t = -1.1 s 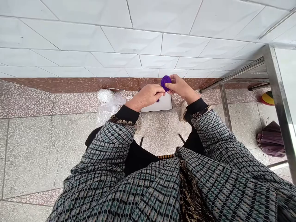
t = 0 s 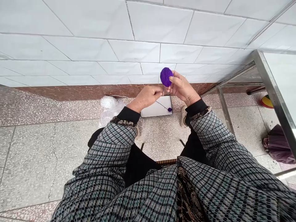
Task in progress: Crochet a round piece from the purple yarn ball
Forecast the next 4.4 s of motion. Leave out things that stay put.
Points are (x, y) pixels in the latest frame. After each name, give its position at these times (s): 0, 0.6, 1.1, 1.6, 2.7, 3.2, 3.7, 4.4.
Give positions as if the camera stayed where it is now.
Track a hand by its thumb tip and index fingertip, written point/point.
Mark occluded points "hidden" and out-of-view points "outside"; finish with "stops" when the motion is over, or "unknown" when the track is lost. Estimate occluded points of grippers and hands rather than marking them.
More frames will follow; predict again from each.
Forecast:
large purple yarn ball: (166, 76) (161, 107) (169, 91) (165, 109) (168, 93) (165, 102) (164, 99) (166, 110)
small purple yarn ball: (170, 110) (171, 118) (171, 118) (171, 118) (171, 118) (171, 118) (171, 118) hidden
left hand: (161, 93)/(162, 97) (155, 98)/(156, 102) (164, 105)/(165, 108) (158, 97)/(159, 100) (161, 106)/(162, 108) (159, 105)/(161, 108) (160, 102)/(161, 105) (156, 103)/(157, 106)
right hand: (161, 76)/(165, 74) (161, 112)/(160, 104) (166, 92)/(170, 88) (164, 110)/(163, 103) (166, 94)/(166, 90) (165, 105)/(164, 100) (160, 99)/(163, 96) (165, 112)/(163, 107)

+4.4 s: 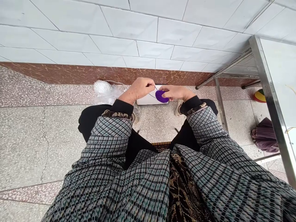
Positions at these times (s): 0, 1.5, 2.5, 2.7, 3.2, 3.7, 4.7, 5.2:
large purple yarn ball: (162, 96) (164, 75) (162, 78) (165, 79) (160, 84) (163, 90) (164, 84) (165, 81)
left hand: (152, 88)/(153, 92) (160, 94)/(158, 98) (159, 92)/(159, 96) (161, 96)/(159, 100) (152, 83)/(154, 87) (155, 90)/(156, 93) (153, 87)/(152, 91) (159, 98)/(157, 101)
right hand: (160, 98)/(159, 93) (161, 70)/(162, 75) (158, 77)/(162, 75) (162, 81)/(164, 75) (156, 87)/(158, 81) (162, 93)/(162, 86) (161, 88)/(160, 81) (161, 83)/(166, 78)

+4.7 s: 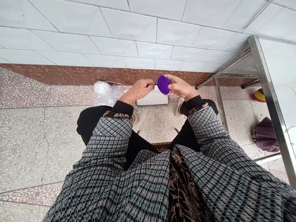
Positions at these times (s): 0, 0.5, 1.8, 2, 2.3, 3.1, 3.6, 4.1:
large purple yarn ball: (164, 84) (164, 81) (160, 93) (159, 89) (164, 79) (166, 72) (160, 93) (164, 80)
left hand: (153, 87)/(152, 91) (159, 98)/(157, 101) (153, 87)/(154, 90) (152, 84)/(153, 87) (159, 98)/(160, 101) (158, 95)/(159, 99) (152, 87)/(154, 90) (159, 94)/(160, 98)
right hand: (161, 88)/(160, 81) (160, 84)/(165, 78) (157, 97)/(158, 90) (156, 91)/(157, 84) (158, 81)/(163, 75) (158, 74)/(162, 71) (160, 98)/(157, 91) (158, 81)/(162, 77)

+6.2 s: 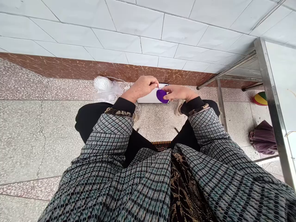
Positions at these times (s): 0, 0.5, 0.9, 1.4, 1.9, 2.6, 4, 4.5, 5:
large purple yarn ball: (162, 96) (165, 81) (165, 95) (165, 83) (167, 79) (164, 85) hidden (166, 78) (167, 79)
left hand: (156, 85)/(157, 88) (161, 97)/(161, 101) (155, 87)/(156, 91) (161, 97)/(161, 100) (157, 88)/(159, 92) (156, 85)/(158, 88) (159, 94)/(160, 97) (161, 98)/(160, 102) (163, 97)/(161, 101)
right hand: (162, 99)/(160, 95) (163, 83)/(166, 79) (164, 101)/(160, 94) (161, 84)/(165, 80) (161, 82)/(162, 78) (160, 88)/(160, 82) unknown

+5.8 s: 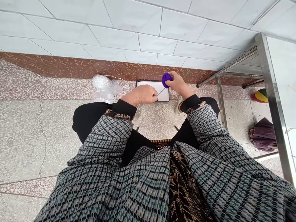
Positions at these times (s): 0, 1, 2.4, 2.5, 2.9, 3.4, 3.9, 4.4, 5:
large purple yarn ball: (167, 80) hidden (165, 62) (167, 64) (158, 83) (167, 64) (160, 84) (163, 68) (157, 84)
small purple yarn ball: hidden (161, 94) (168, 89) (168, 89) (166, 88) (164, 86) (158, 94) (154, 95) (152, 95)
left hand: (154, 99)/(151, 102) (154, 77)/(151, 80) (157, 82)/(155, 86) (160, 87)/(156, 91) (151, 74)/(150, 79) (159, 86)/(157, 91) (151, 73)/(150, 78) (159, 89)/(155, 93) (149, 74)/(150, 79)

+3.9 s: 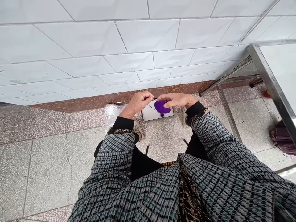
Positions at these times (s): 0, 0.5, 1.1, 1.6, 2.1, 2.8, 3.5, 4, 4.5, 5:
large purple yarn ball: (162, 106) (163, 90) (159, 106) (164, 88) (159, 94) (158, 105) (160, 104) (164, 89) (158, 101) (165, 87)
small purple yarn ball: (162, 115) (158, 116) (156, 116) hidden hidden hidden hidden hidden (143, 111) hidden
left hand: (152, 98)/(153, 101) (162, 110)/(159, 114) (151, 98)/(152, 102) (159, 108)/(160, 111) (155, 100)/(156, 103) (151, 97)/(153, 100) (151, 98)/(153, 101) (160, 108)/(161, 112) (152, 96)/(153, 99) (160, 107)/(160, 111)
right hand: (162, 107)/(157, 102) (161, 92)/(165, 87) (158, 107)/(157, 101) (161, 91)/(163, 84) (156, 97)/(157, 93) (157, 107)/(155, 103) (159, 108)/(156, 103) (160, 89)/(164, 87) (155, 104)/(156, 100) (162, 91)/(165, 85)

